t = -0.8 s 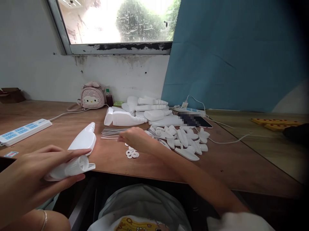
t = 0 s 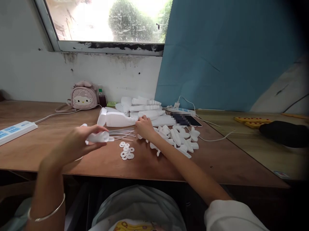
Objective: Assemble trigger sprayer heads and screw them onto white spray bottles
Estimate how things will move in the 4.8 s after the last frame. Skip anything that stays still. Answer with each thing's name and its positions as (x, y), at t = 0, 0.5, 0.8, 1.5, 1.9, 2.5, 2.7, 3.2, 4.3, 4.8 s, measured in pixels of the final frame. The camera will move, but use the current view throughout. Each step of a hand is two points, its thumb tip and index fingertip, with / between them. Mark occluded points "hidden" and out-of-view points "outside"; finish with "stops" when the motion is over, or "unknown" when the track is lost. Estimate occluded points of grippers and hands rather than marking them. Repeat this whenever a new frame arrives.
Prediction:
white trigger sprayer head: (99, 137) (125, 135) (127, 135) (125, 132) (125, 132) (125, 133) (126, 134) (126, 134) (126, 137) (116, 126)
thin metal tool: hidden hidden (143, 122) (137, 136) (137, 137) (139, 138) (142, 130) (144, 124) (138, 131) (137, 134)
left hand: (106, 142)/(106, 137) (132, 139)/(128, 133) (133, 140)/(131, 134) (130, 135)/(129, 129) (129, 135)/(128, 129) (129, 136)/(129, 130) (129, 137)/(129, 131) (128, 137)/(129, 131) (131, 141)/(132, 134) (121, 129)/(117, 123)
right hand: (137, 126)/(136, 127) (144, 131)/(146, 131) (144, 122)/(145, 123) (139, 139)/(139, 136) (135, 140)/(134, 140) (134, 138)/(136, 137) (137, 133)/(144, 128) (142, 125)/(150, 122) (131, 136)/(134, 133) (132, 146)/(132, 139)

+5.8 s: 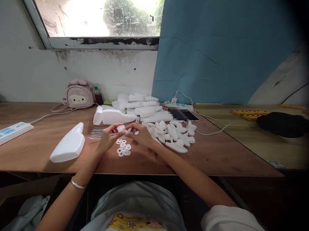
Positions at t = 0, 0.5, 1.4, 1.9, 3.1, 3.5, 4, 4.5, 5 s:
white trigger sprayer head: (123, 130) (157, 123) hidden hidden hidden hidden hidden hidden hidden
white trigger sprayer head: hidden (155, 143) (155, 143) (155, 143) (149, 142) (143, 148) (144, 149) (143, 147) (144, 146)
thin metal tool: (135, 123) (167, 112) (182, 114) (201, 134) (202, 143) stops
small white ring washer: hidden hidden hidden hidden hidden (127, 148) (134, 148) (134, 146) hidden
left hand: (125, 132)/(123, 126) (119, 128)/(121, 129) (116, 136)/(119, 136) (118, 137)/(119, 138) (125, 153)/(128, 153) (120, 147)/(127, 149) (140, 149)/(142, 149) (138, 144)/(139, 145) (141, 143)/(142, 144)
right hand: (126, 135)/(127, 131) (156, 121)/(159, 120) (186, 116)/(186, 110) (198, 135)/(198, 137) (155, 143)/(148, 142) (149, 153)/(140, 149) (145, 152)/(142, 147) (141, 151)/(140, 146) (140, 148)/(141, 146)

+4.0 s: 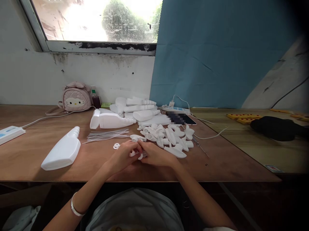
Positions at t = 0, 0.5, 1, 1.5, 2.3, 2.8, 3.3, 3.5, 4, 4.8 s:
white trigger sprayer head: (142, 155) (142, 152) (142, 151) (141, 150) (143, 152) (143, 152) (141, 151) (141, 151) (139, 149) (141, 151)
left hand: (138, 154)/(140, 155) (136, 149)/(137, 150) (140, 148)/(140, 150) (137, 151)/(143, 149) (141, 156)/(140, 152) (141, 154)/(139, 153) (138, 151)/(138, 154) (138, 150)/(138, 153) (141, 154)/(137, 150) (141, 156)/(137, 154)
right hand: (143, 158)/(140, 152) (139, 157)/(138, 152) (138, 153)/(139, 152) (138, 154)/(138, 150) (148, 152)/(145, 150) (145, 151)/(145, 153) (143, 152)/(143, 153) (142, 150)/(143, 152) (142, 153)/(141, 146) (143, 154)/(144, 152)

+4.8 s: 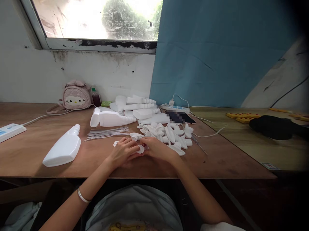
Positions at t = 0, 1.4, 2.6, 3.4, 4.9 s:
white trigger sprayer head: (141, 149) (140, 147) (137, 145) (136, 145) (133, 150)
thin translucent dip tube: hidden hidden (110, 137) (111, 141) (107, 120)
left hand: (140, 153)/(137, 151) (139, 151)/(138, 148) (105, 140)/(105, 142) (106, 147)/(102, 148) (131, 140)/(129, 139)
right hand: (142, 151)/(143, 149) (140, 153)/(143, 148) (139, 150)/(142, 146) (139, 150)/(142, 146) (133, 157)/(135, 150)

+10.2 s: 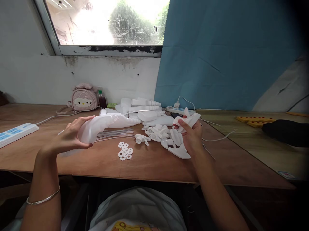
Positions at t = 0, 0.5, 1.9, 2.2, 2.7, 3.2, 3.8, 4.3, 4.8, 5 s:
white spray bottle: (100, 126) (115, 136) (114, 134) (114, 133) (116, 134) (116, 133) (118, 135) (120, 128) (114, 138) (115, 140)
white trigger sprayer head: (187, 120) (164, 131) (163, 136) (163, 133) (163, 134) (163, 133) (165, 136) (165, 135) (151, 139) (150, 139)
thin translucent dip tube: (152, 112) (144, 131) hidden hidden hidden hidden hidden hidden hidden hidden
left hand: (92, 140)/(95, 118) (107, 149)/(117, 124) (114, 143)/(131, 128) (115, 141)/(129, 126) (117, 141)/(129, 125) (119, 142)/(131, 125) (120, 143)/(131, 127) (122, 136)/(134, 124) (124, 139)/(137, 124) (131, 140)/(138, 123)
right hand: (179, 120)/(185, 117) (157, 138)/(160, 127) (153, 133)/(153, 136) (153, 137)/(155, 133) (153, 135)/(156, 129) (153, 138)/(156, 126) (153, 139)/(153, 136) (154, 138)/(154, 134) (138, 146)/(144, 142) (141, 143)/(142, 139)

